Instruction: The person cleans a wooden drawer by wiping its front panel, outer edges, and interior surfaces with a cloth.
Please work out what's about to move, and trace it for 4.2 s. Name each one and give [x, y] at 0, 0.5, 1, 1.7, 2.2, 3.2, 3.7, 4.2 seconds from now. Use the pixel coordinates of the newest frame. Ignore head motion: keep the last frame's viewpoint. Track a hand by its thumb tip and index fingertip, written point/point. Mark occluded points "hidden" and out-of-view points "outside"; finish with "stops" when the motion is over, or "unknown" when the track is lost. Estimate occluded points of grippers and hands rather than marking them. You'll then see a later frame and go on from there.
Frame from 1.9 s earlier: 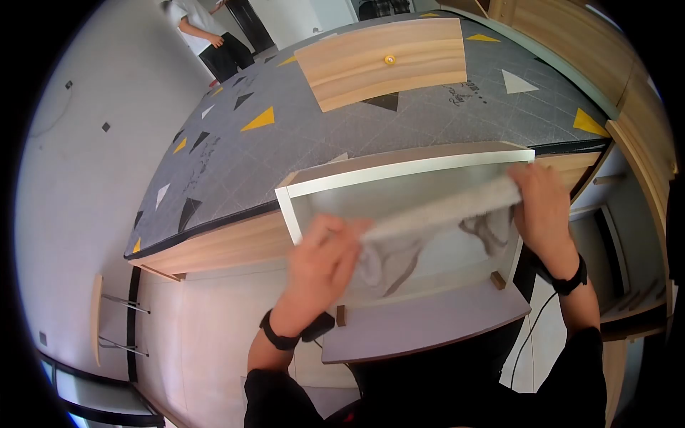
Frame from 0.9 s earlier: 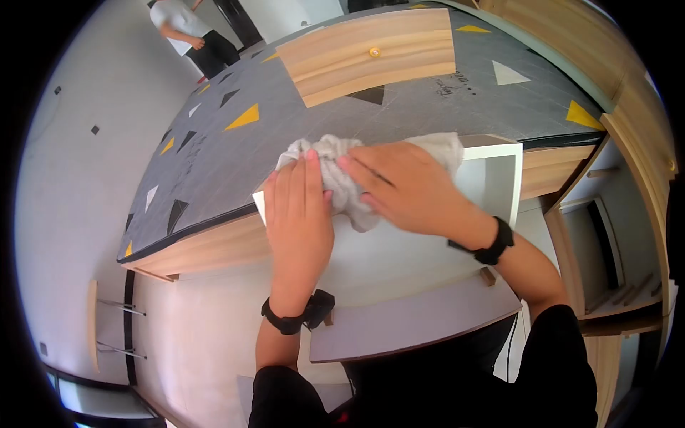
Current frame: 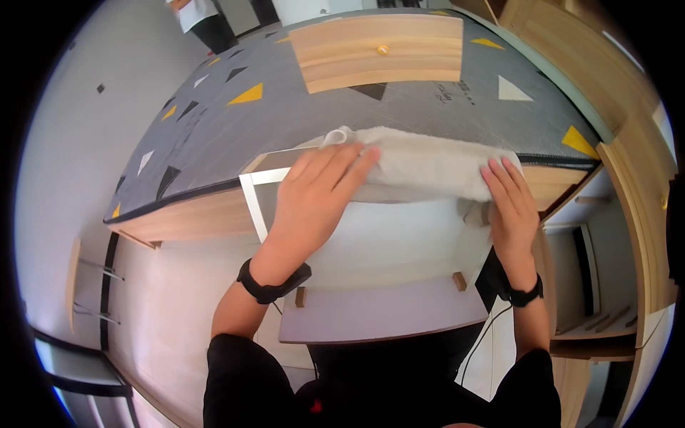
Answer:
light grey cloth: [428, 167] [394, 211] [360, 238] [361, 203] [374, 255] [345, 150] [323, 152] [341, 181]
wooden drawer with white interior: [385, 238] [388, 268] [381, 232] [385, 235] [386, 237] [360, 233] [356, 232] [358, 238]
left hand: [355, 180]/[377, 155] [326, 252]/[337, 248] [299, 237]/[315, 222] [321, 221]/[332, 196] [344, 264]/[359, 258] [267, 166]/[289, 136] [260, 186]/[273, 160] [273, 221]/[279, 212]
right hand: [504, 205]/[493, 176] [465, 240]/[444, 225] [421, 238]/[398, 224] [412, 227]/[382, 209] [417, 264]/[391, 263] [465, 153]/[437, 127] [415, 161]/[392, 134] [412, 188]/[387, 174]

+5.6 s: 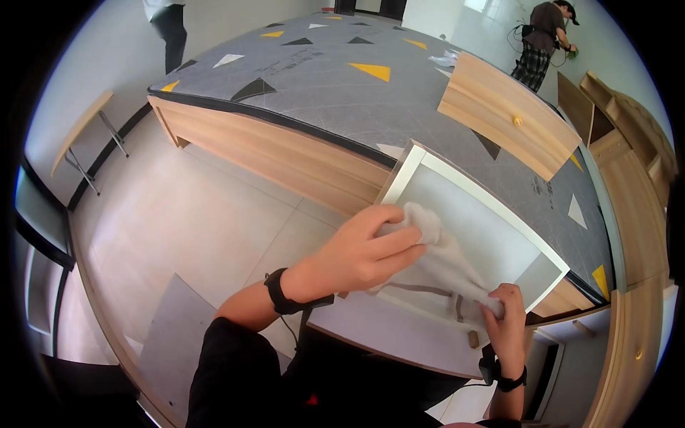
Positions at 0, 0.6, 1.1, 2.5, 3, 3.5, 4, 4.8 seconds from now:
light grey cloth: [441, 263] [474, 199] [473, 202] [533, 265] [518, 283] [466, 319] [448, 314] [452, 265]
wooden drawer with white interior: [441, 265] [441, 265] [448, 264] [469, 278] [459, 278] [445, 274] [441, 277] [444, 271]
left hand: [392, 249]/[417, 243] [424, 151]/[436, 133] [434, 181]/[449, 151] [503, 245]/[531, 248] [465, 267]/[489, 273] [435, 284]/[457, 289] [400, 286]/[419, 282] [406, 262]/[429, 264]
right hand: [484, 305]/[495, 292] [549, 224]/[559, 189] [504, 226]/[516, 197] [540, 296]/[552, 274] [538, 304]/[546, 289] [494, 334]/[500, 322] [486, 341]/[475, 322] [487, 294]/[479, 276]

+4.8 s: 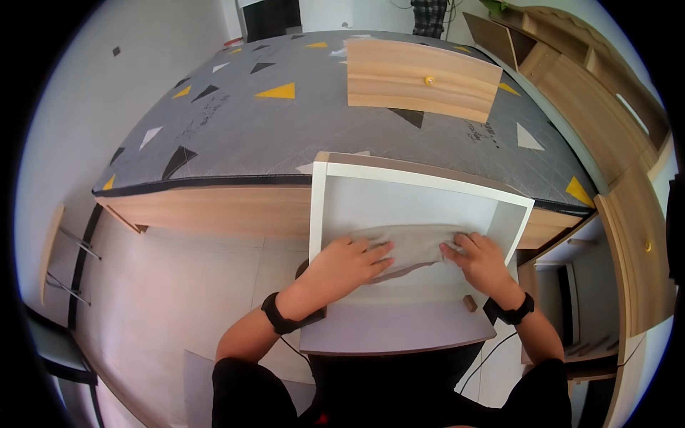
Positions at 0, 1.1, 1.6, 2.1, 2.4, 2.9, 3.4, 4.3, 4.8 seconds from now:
light grey cloth: [412, 247] [425, 216] [430, 221] [425, 259] [423, 276] [422, 302] [436, 311] [434, 195] [437, 232]
wooden drawer with white interior: [409, 255] [419, 258] [422, 251] [415, 254] [414, 254] [419, 255] [436, 259] [423, 264] [415, 260]
left hand: [365, 263]/[389, 256] [365, 225]/[389, 207] [366, 232]/[398, 216] [364, 268]/[392, 258] [356, 283]/[386, 278] [351, 299]/[377, 302] [356, 302]/[381, 301] [358, 181]/[379, 149] [343, 224]/[346, 225]
right hand: [461, 259]/[446, 246] [485, 219]/[470, 197] [487, 237]/[471, 214] [470, 281]/[461, 271] [464, 292]/[457, 286] [476, 312]/[457, 307] [504, 305]/[487, 296] [496, 212]/[491, 177] [497, 245]/[498, 232]

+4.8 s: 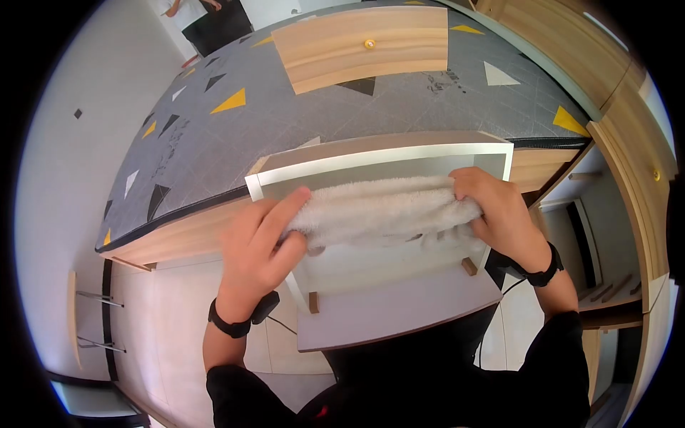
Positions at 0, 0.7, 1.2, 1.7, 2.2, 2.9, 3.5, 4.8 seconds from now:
light grey cloth: [385, 212] [399, 260] [408, 237] [403, 254] [402, 271] [378, 255] [351, 172] [276, 207]
wooden drawer with white interior: [387, 246] [387, 246] [387, 246] [387, 246] [387, 246] [387, 246] [381, 235] [358, 240]
left hand: [287, 229]/[285, 231] [315, 268]/[318, 265] [340, 262]/[351, 232] [327, 279]/[336, 258] [344, 272]/[336, 254] [293, 255]/[282, 243] [308, 176]/[288, 152] [280, 256]/[272, 233]
right hand: [470, 205]/[463, 193] [472, 277]/[467, 261] [483, 217]/[466, 199] [479, 228]/[460, 221] [478, 242]/[457, 230] [484, 214]/[466, 191] [427, 163]/[422, 127] [308, 168]/[275, 149]

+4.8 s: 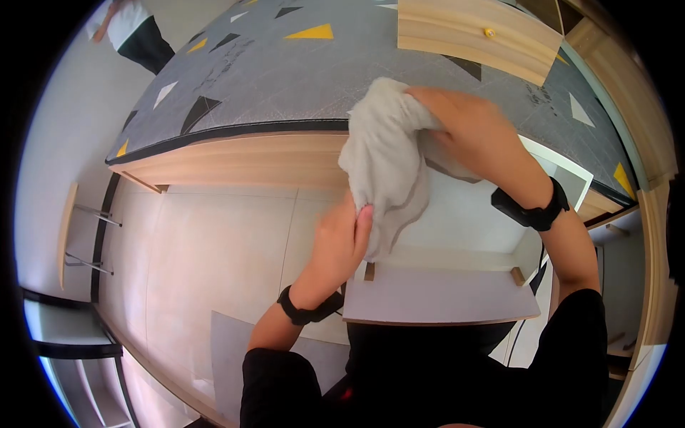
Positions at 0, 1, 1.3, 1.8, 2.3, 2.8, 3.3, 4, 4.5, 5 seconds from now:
light grey cloth: [387, 155] [487, 149] [507, 161] [534, 157] [506, 149] [496, 243] [478, 180] [438, 161] [427, 175] [424, 209]
wooden drawer with white interior: [455, 219] [476, 222] [487, 224] [503, 219] [498, 227] [500, 226] [489, 211] [471, 220] stops
left hand: [367, 212]/[361, 182] [421, 122]/[453, 89] [452, 132]/[483, 100] [482, 136]/[517, 108] [442, 136]/[474, 104] [460, 219]/[494, 210] [425, 180]/[446, 166] [408, 160]/[409, 134] [391, 190]/[391, 174] [405, 225]/[387, 212]
right hand: [440, 127]/[420, 92] [537, 163]/[539, 132] [550, 169]/[554, 143] [567, 183]/[568, 152] [555, 177]/[549, 151] [544, 221]/[535, 212] [506, 202]/[495, 185] [466, 158]/[442, 131] [469, 197]/[437, 163] [450, 220]/[437, 201]

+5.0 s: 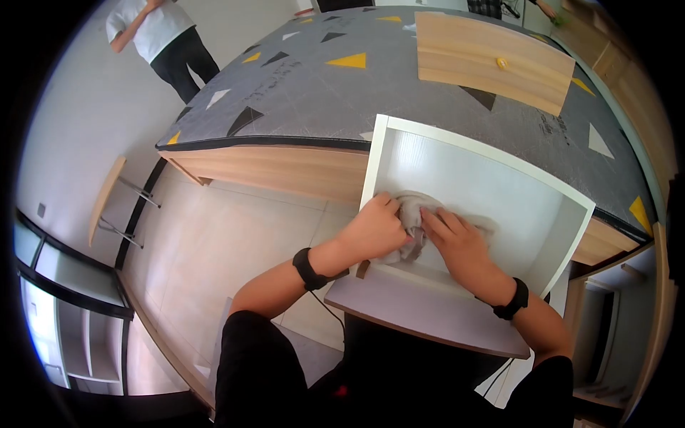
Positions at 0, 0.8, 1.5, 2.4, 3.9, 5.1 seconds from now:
light grey cloth: [417, 224] [420, 204] [439, 261] [447, 283] [461, 285] [475, 160]
wooden drawer with white interior: [458, 241] [459, 241] [465, 226] [465, 233] [465, 233] [459, 241]
left hand: [400, 237]/[384, 223] [407, 186]/[399, 165] [422, 250]/[426, 230] [426, 265]/[438, 223] [393, 273]/[396, 251] [431, 142]/[433, 119]
right hand: [441, 237]/[430, 217] [417, 171]/[409, 147] [480, 282]/[458, 259] [487, 306]/[475, 285] [522, 312]/[521, 293] [516, 179]/[520, 141]

